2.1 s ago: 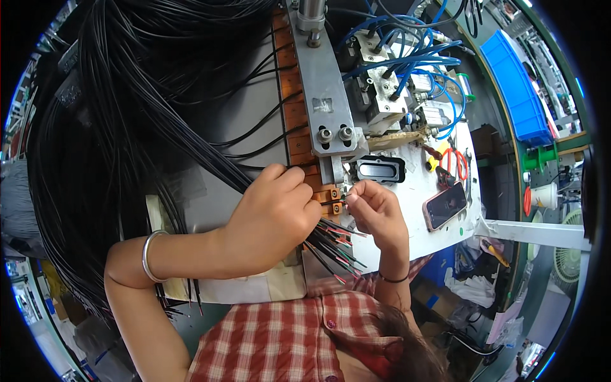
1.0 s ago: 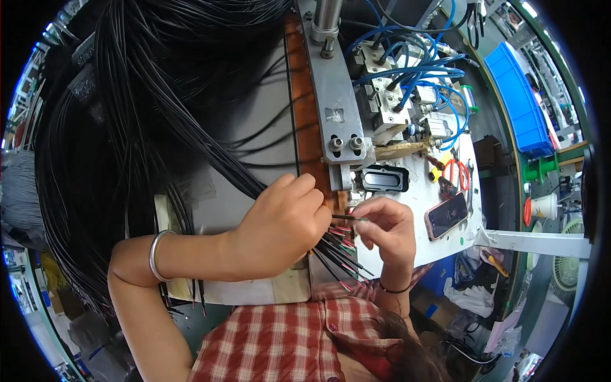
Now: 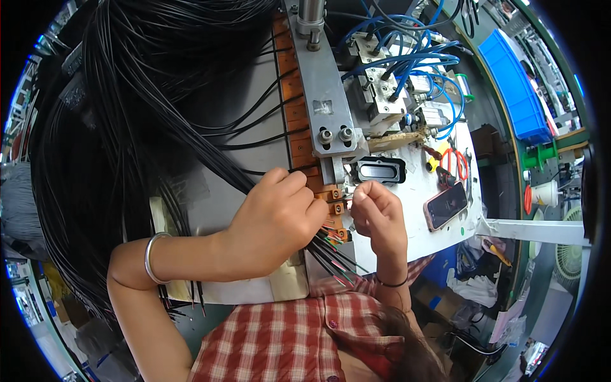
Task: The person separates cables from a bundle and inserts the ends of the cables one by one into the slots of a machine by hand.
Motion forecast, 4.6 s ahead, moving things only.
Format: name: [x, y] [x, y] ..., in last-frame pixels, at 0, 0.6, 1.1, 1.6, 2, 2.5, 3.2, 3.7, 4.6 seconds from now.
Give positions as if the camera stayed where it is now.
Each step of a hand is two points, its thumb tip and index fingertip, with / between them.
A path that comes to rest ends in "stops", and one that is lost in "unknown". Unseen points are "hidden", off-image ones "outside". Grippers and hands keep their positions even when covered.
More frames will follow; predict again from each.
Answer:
bundle of black cables: [274, 207] [238, 189] [264, 204] [268, 203] [270, 203] [266, 203] [263, 202] [272, 205] [276, 207]
black cable: [334, 201] [309, 167] stops
black cable: hidden hidden [336, 194] [331, 198] [333, 208] [331, 202] [329, 201] [306, 168] [306, 168]
left hand: [295, 222]/[302, 219] [240, 213]/[250, 206] [277, 216]/[291, 207] [284, 217]/[292, 212] [286, 220]/[295, 215] [287, 222]/[294, 218] [281, 210]/[284, 208] [284, 219]/[306, 203] [294, 220]/[300, 216]
right hand: [357, 193]/[356, 202] [383, 274]/[377, 269] [358, 194]/[358, 187] [348, 201]/[349, 198] [349, 208]/[352, 209] [348, 197]/[350, 202] [347, 199]/[349, 197] [346, 202]/[346, 200] [349, 194]/[351, 200]

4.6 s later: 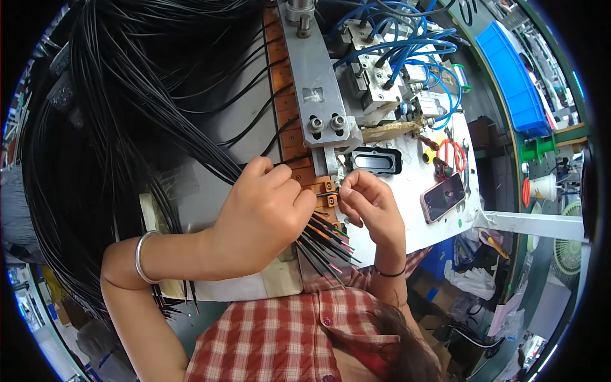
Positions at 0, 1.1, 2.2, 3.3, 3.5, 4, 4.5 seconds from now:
black cable: [325, 195] hidden [296, 157] stops
black cable: hidden [325, 221] [332, 198] [328, 194] [327, 195] [325, 196] [297, 157]
left hand: [286, 214]/[292, 210] [291, 213]/[288, 212] [294, 210]/[306, 195] [294, 210]/[294, 205] [292, 213]/[295, 208] [292, 210]/[299, 203] [283, 213]/[308, 195]
right hand: [344, 186]/[345, 193] [339, 211]/[338, 206] [347, 196]/[348, 185] [345, 188]/[346, 195] [346, 187]/[349, 194] [343, 191]/[344, 195] [348, 202]/[349, 196]

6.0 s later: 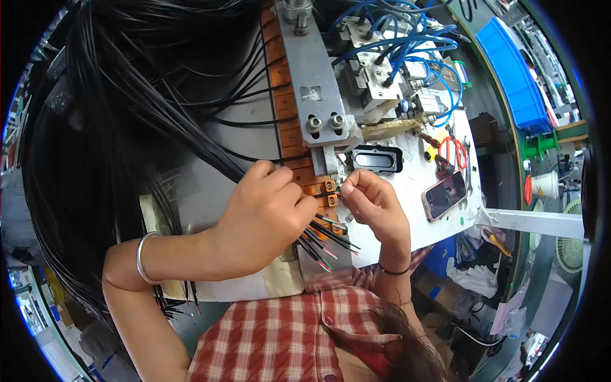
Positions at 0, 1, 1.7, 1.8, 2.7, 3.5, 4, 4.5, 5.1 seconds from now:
bundle of black cables: [267, 200] [265, 197] [274, 203] [272, 199] [257, 189] [267, 195] [276, 203] [273, 195] [273, 197]
black cable: [325, 195] hidden [287, 122] stops
black cable: hidden [323, 197] [329, 205] [328, 197] [297, 159] stops
left hand: [290, 210]/[289, 213] [280, 207]/[290, 203] [282, 220]/[298, 212] [282, 218]/[300, 210] [259, 211]/[274, 203] [282, 212]/[297, 199] [290, 219]/[306, 211] [285, 207]/[294, 203] [296, 212]/[297, 210]
right hand: [343, 188]/[344, 193] [347, 205]/[344, 198] [349, 194]/[349, 197] [347, 186]/[347, 192] [501, 353]/outside [342, 195]/[343, 189] [344, 193]/[346, 197] stops

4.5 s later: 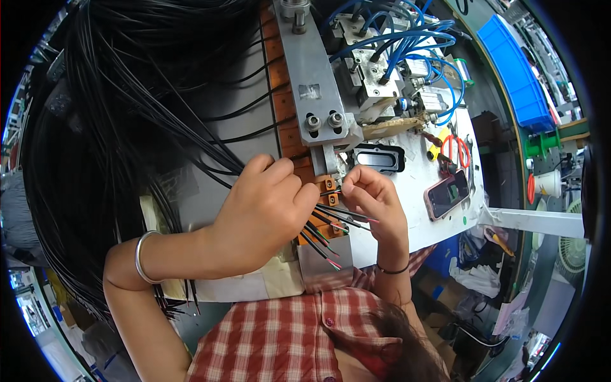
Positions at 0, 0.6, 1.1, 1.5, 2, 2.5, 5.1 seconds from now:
bundle of black cables: [272, 196] [273, 197] [275, 196] [237, 206] [232, 210] stops
black cable: [327, 193] [329, 193] [326, 195] [309, 195] stops
left hand: [285, 208]/[294, 204] [297, 212]/[297, 211] [298, 210]/[296, 210] [258, 269]/[272, 252] outside outside unknown
right hand: [346, 188]/[348, 193] [345, 191]/[349, 196] [346, 188]/[346, 192] [401, 213]/[387, 204] outside unknown

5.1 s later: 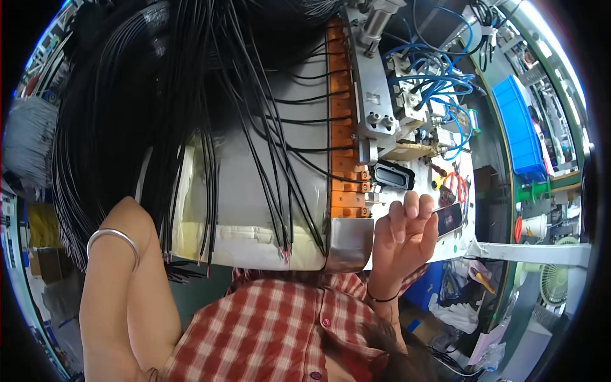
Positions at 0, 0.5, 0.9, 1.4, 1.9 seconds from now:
right hand: [436, 213]/[426, 211] [438, 215]/[427, 210] [438, 211]/[430, 207] [436, 208]/[427, 205] [419, 206]/[409, 205]

